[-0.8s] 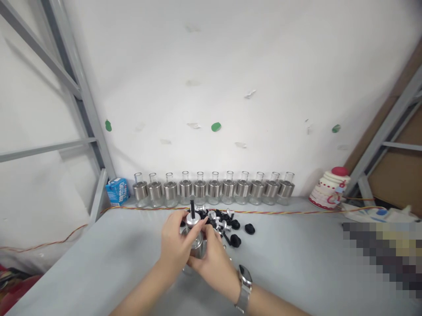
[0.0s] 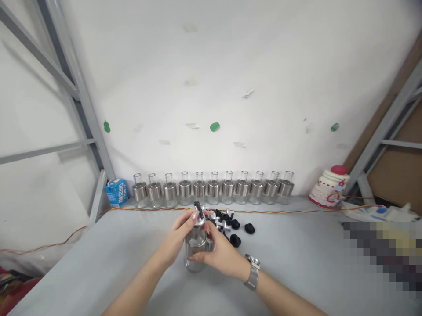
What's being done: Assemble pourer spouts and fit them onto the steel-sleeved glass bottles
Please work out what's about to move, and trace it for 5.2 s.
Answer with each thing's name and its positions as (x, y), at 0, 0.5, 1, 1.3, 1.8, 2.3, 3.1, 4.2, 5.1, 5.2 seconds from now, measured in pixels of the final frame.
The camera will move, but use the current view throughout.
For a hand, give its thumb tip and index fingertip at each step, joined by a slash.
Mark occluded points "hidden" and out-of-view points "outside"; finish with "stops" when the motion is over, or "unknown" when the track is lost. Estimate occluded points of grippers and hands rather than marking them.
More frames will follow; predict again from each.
steel-sleeved glass bottle: (196, 247) (197, 245) (195, 244) (193, 244) (197, 245) (195, 245) (190, 226) stops
pourer spout with black stopper: (199, 217) (197, 214) (196, 212) (192, 212) (196, 214) (186, 211) (209, 241) (218, 244) (214, 233) (213, 232)
left hand: (197, 215)/(208, 209) (201, 220)/(197, 209) (200, 217)/(198, 206) (196, 219)/(187, 208) (200, 220)/(195, 209) (189, 215)/(179, 207) (205, 230)/(204, 249) (213, 245)/(215, 261) (209, 248)/(212, 241) (208, 248)/(212, 243)
right hand: (194, 259)/(196, 227) (190, 255)/(199, 231) (195, 253)/(196, 221) (188, 252)/(195, 230) (189, 253)/(195, 223) (184, 255)/(198, 229) (217, 236)/(216, 249) (222, 245)/(220, 251) (222, 235)/(212, 237) (224, 234)/(211, 238)

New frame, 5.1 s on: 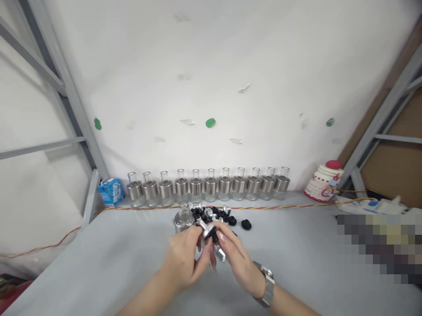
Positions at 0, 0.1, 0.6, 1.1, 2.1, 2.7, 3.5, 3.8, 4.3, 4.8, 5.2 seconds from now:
pourer spout with black stopper: (210, 231) (209, 230) (212, 234) (210, 238) (211, 240) (213, 241) (214, 239) (216, 246) (215, 236) (211, 228) (210, 227)
left hand: (205, 246)/(208, 239) (204, 246)/(208, 241) (206, 243)/(209, 248) (207, 242)/(209, 248) (206, 250)/(211, 241) (204, 250)/(211, 243) (206, 248)/(213, 242) (209, 254)/(216, 251) (211, 240)/(215, 240) (205, 226)/(212, 229) (206, 227)/(212, 238)
right hand: (218, 233)/(207, 235) (219, 231)/(207, 236) (221, 231)/(215, 226) (216, 238)/(215, 237) (219, 240)/(215, 240) (223, 243)/(214, 235) (224, 239)/(214, 234) (225, 245)/(218, 240) (224, 236)/(216, 234) (221, 236)/(212, 217) (219, 239)/(213, 217)

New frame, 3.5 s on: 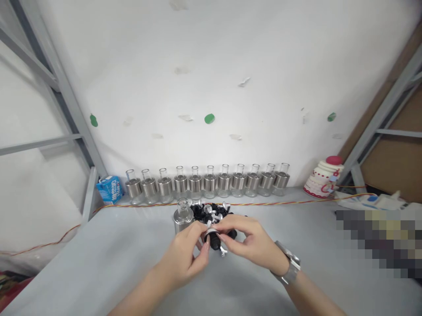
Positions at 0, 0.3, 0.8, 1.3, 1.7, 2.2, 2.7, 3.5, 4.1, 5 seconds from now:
steel-sleeved glass bottle: (183, 222) (183, 222) (183, 222) (183, 222) (183, 222) (183, 222) (183, 222) (183, 222) (183, 222) (182, 234)
pourer spout with black stopper: (213, 236) (216, 242) (214, 233) (211, 225) (209, 224) (209, 225) (211, 234) (210, 228) (192, 191) (188, 200)
left hand: (205, 245)/(212, 239) (208, 251)/(215, 248) (210, 237)/(214, 237) (204, 223)/(211, 226) (205, 224)/(211, 235) (201, 227)/(205, 234) (213, 249)/(211, 235) (210, 238)/(207, 221) (165, 200)/(178, 194) (175, 203)/(183, 196)
right hand: (223, 236)/(213, 231) (225, 242)/(217, 237) (223, 233)/(215, 231) (220, 233)/(211, 214) (218, 236)/(212, 214) (216, 228)/(207, 214) (216, 226)/(204, 222) (216, 219)/(206, 217) (194, 198)/(187, 190) (189, 215)/(179, 201)

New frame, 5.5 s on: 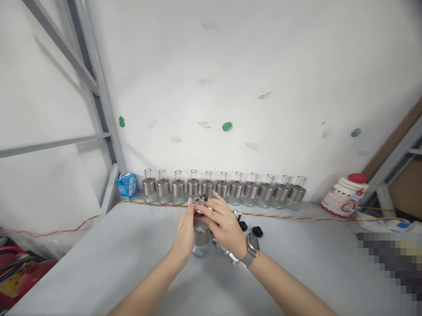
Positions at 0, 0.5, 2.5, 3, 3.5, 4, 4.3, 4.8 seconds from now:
steel-sleeved glass bottle: (201, 234) (203, 236) (320, 200) stops
pourer spout with black stopper: (200, 206) (201, 207) (330, 180) stops
silver pourer spout: hidden hidden (221, 235) (219, 233) (211, 226) (218, 224) (220, 234) (218, 233)
black rubber stopper: hidden hidden (244, 241) (244, 241) (239, 234) (235, 227) (231, 235) (228, 233)
left hand: (193, 203)/(206, 203) (207, 213)/(200, 200) (211, 222)/(213, 218) (221, 255)/(225, 240) (216, 225)/(214, 224) (220, 222)/(222, 223) (228, 241)/(228, 237) (228, 244)/(230, 229)
right hand: (207, 216)/(195, 207) (201, 233)/(201, 211) unknown

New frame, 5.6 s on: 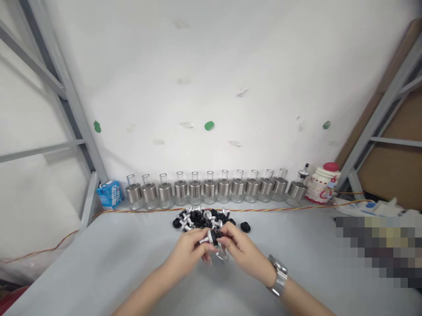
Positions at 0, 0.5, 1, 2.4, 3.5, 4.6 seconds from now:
silver pourer spout: (208, 238) (209, 242) (209, 244) (214, 244) (217, 248) (214, 233)
black rubber stopper: (216, 237) (216, 240) (217, 242) (219, 254) (219, 258) (215, 241)
left hand: (214, 245)/(217, 248) (209, 250)/(217, 248) (210, 254)/(217, 258) (211, 246)/(209, 262) (231, 273)/(214, 268) (213, 230)/(215, 246)
right hand: (221, 236)/(224, 242) (219, 243)/(225, 247) (216, 246)/(225, 248) (219, 241)/(220, 255) (209, 268)/(216, 264) (222, 230)/(216, 251)

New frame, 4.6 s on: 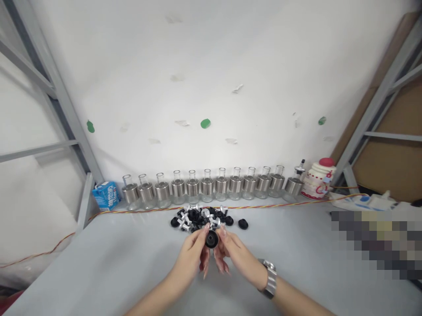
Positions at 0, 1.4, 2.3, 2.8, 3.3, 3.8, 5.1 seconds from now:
silver pourer spout: (211, 232) (212, 234) (213, 244) (210, 239) (210, 238) (212, 242) (210, 239)
black rubber stopper: (212, 240) (212, 243) (214, 252) (211, 248) (213, 249) (214, 253) (215, 250)
left hand: (210, 228)/(213, 244) (211, 231)/(215, 240) (217, 257)/(210, 256) (208, 241)/(207, 249) (207, 242)/(206, 251) (207, 244)/(210, 257) (206, 247)/(207, 251)
right hand: (219, 228)/(213, 249) (210, 250)/(215, 239) (216, 263)/(219, 259) (210, 265)/(217, 249) (216, 244)/(220, 250) (215, 239)/(220, 254) (210, 263)/(211, 243)

